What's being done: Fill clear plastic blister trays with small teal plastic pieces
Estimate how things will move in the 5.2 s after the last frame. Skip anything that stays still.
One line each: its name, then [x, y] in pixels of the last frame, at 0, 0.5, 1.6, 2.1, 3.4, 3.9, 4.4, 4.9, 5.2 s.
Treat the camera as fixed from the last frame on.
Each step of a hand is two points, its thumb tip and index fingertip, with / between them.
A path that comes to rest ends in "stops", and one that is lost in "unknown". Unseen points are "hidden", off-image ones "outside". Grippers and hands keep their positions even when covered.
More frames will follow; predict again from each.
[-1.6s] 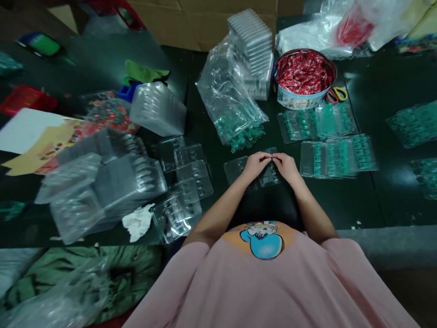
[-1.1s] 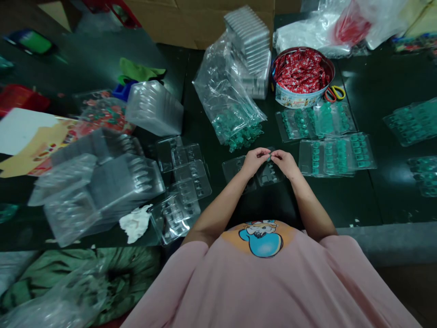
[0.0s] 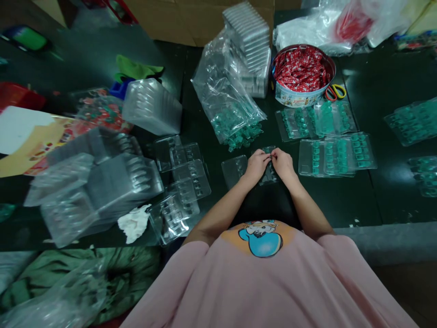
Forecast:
small teal plastic piece: hidden hidden [256, 142] [255, 144] [248, 184] [257, 184] [261, 182] [265, 189] [266, 187]
left hand: [270, 159]/[272, 159] [272, 157]/[273, 158] [254, 143]/[251, 135] [244, 135]/[241, 129] [247, 184]/[249, 181] [259, 186]/[258, 178] [259, 184]/[258, 179] [265, 191]/[262, 184] [264, 188]/[261, 182]
right hand: [274, 156]/[270, 156] [270, 139]/[266, 136] [260, 142]/[258, 140] [261, 145]/[260, 144] [252, 184]/[253, 185] [259, 186]/[262, 187] [263, 185]/[266, 185] [268, 188]/[271, 188] [269, 188]/[272, 188]

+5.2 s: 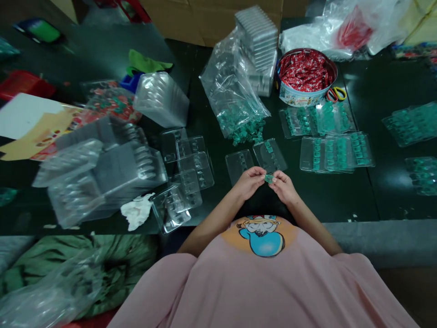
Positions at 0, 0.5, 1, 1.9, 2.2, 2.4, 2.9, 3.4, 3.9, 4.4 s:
small teal plastic piece: [268, 178] [269, 178] [266, 179] [273, 154] [273, 154] [272, 154] [273, 156] [269, 154] [269, 154] hidden
small teal plastic piece: hidden hidden hidden hidden hidden hidden hidden hidden [253, 143] [264, 155]
left hand: [266, 178]/[263, 174] [267, 177]/[267, 169] [266, 182]/[267, 174] [268, 154]/[273, 153] [267, 155]/[273, 154] [267, 155]/[272, 155] [270, 158]/[274, 156] [255, 146]/[259, 142] [251, 143]/[254, 142] [260, 157]/[261, 156]
right hand: [271, 179]/[274, 180] [273, 179]/[273, 177] [269, 180]/[269, 179] [278, 153]/[277, 153] [278, 153]/[274, 154] [278, 153]/[274, 153] [278, 155]/[272, 155] [278, 159]/[272, 157] [279, 156]/[276, 154] [271, 159]/[267, 154]

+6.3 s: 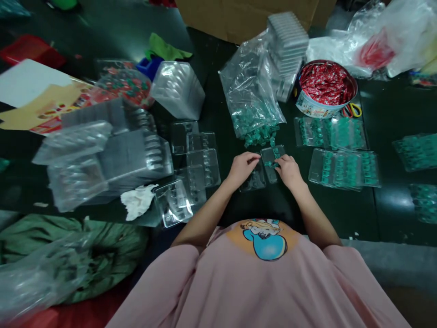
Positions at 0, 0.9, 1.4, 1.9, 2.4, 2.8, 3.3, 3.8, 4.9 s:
small teal plastic piece: [276, 164] [276, 162] [278, 161] [272, 162] [273, 163] [273, 164] [285, 159] [280, 161] [274, 189]
left hand: [258, 160]/[262, 158] [273, 161]/[274, 162] [275, 165]/[276, 168] [269, 156]/[265, 158] [271, 163]/[268, 159] [269, 166]/[272, 165] [135, 76]/[132, 73] [135, 75]/[132, 82] [274, 189]/[274, 187]
right hand: [277, 168]/[274, 163] [280, 162]/[280, 158] [280, 164]/[278, 159] [277, 164]/[276, 158] [274, 166]/[274, 159] [274, 167]/[273, 165] [288, 161]/[288, 160] [283, 163]/[282, 160] [275, 191]/[274, 188]

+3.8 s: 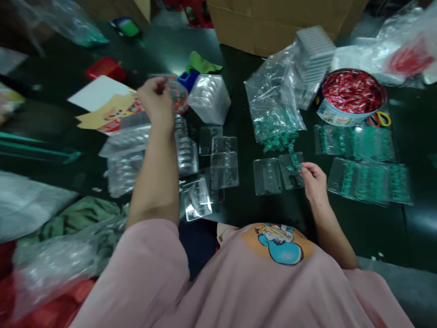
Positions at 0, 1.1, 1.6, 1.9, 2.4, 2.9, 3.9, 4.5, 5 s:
small teal plastic piece: [300, 167] [292, 194] [292, 194] [293, 193] [292, 194] [294, 191] [304, 170] [299, 167] [299, 168]
left hand: [181, 87]/[177, 92] [292, 195]/[292, 193] [292, 195]/[294, 193] [292, 192]/[295, 188] [290, 194]/[294, 188] [293, 195]/[293, 188] [301, 171]/[302, 169] [297, 169]/[299, 168] [293, 169]/[295, 163]
right hand: [302, 168]/[302, 166] [292, 196]/[291, 194] [294, 195]/[294, 196] [295, 195]/[293, 193] [294, 197]/[295, 198] [295, 194]/[296, 196] [307, 173]/[308, 173] [303, 168]/[299, 166] [308, 167]/[302, 164]

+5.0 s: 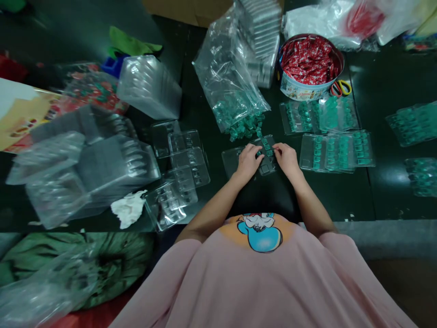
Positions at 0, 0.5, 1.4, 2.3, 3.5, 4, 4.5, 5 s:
small teal plastic piece: hidden [266, 159] [275, 158] [276, 159] [273, 161] hidden hidden hidden
small teal plastic piece: hidden hidden hidden hidden [256, 137] [268, 151] [275, 153] [276, 166]
left hand: [263, 156]/[264, 149] [266, 163]/[266, 157] [273, 160]/[274, 156] [272, 161]/[274, 156] [254, 144]/[255, 138] [266, 155]/[268, 149] [273, 157]/[274, 151] [276, 167]/[280, 162]
right hand: [277, 151]/[271, 149] [268, 159]/[266, 156] [274, 155]/[278, 155] [279, 158]/[278, 158] [259, 139]/[257, 135] [268, 155]/[269, 152] [275, 157]/[275, 156] [289, 158]/[287, 154]

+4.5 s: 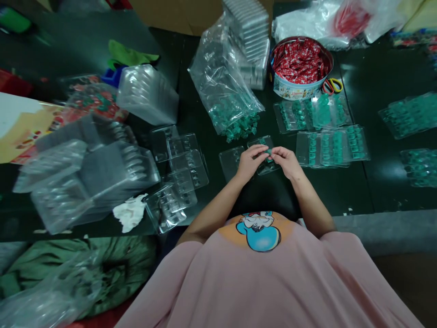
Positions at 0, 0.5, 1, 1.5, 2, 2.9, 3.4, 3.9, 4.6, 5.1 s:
clear plastic blister tray: [233, 164] [233, 164] [233, 164] [233, 164] [233, 164] [233, 164] [233, 164] [233, 164] [239, 172] [240, 175]
small teal plastic piece: [269, 151] [272, 164] [273, 163] [270, 165] [270, 165] [270, 165] [270, 165] [270, 165] [270, 165] hidden
small teal plastic piece: hidden hidden hidden [254, 130] [241, 143] [234, 152] [216, 146] [234, 153] [241, 154] hidden
small teal plastic piece: hidden hidden hidden hidden hidden hidden hidden hidden [255, 126] [237, 146]
left hand: [268, 155]/[269, 150] [272, 165]/[275, 160] [274, 168]/[275, 166] [261, 159]/[264, 155] [240, 146]/[240, 142] [233, 156]/[230, 152] [218, 150]/[215, 145] [239, 155]/[238, 152] [242, 159]/[242, 153] [238, 149]/[236, 146]
right hand: [270, 155]/[270, 154] [284, 155]/[282, 152] [280, 154]/[277, 151] [257, 134]/[252, 129] [241, 144]/[241, 142] [237, 153]/[237, 154] [254, 137]/[252, 139] [262, 140]/[261, 142] [257, 130]/[254, 130] [239, 150]/[239, 146]

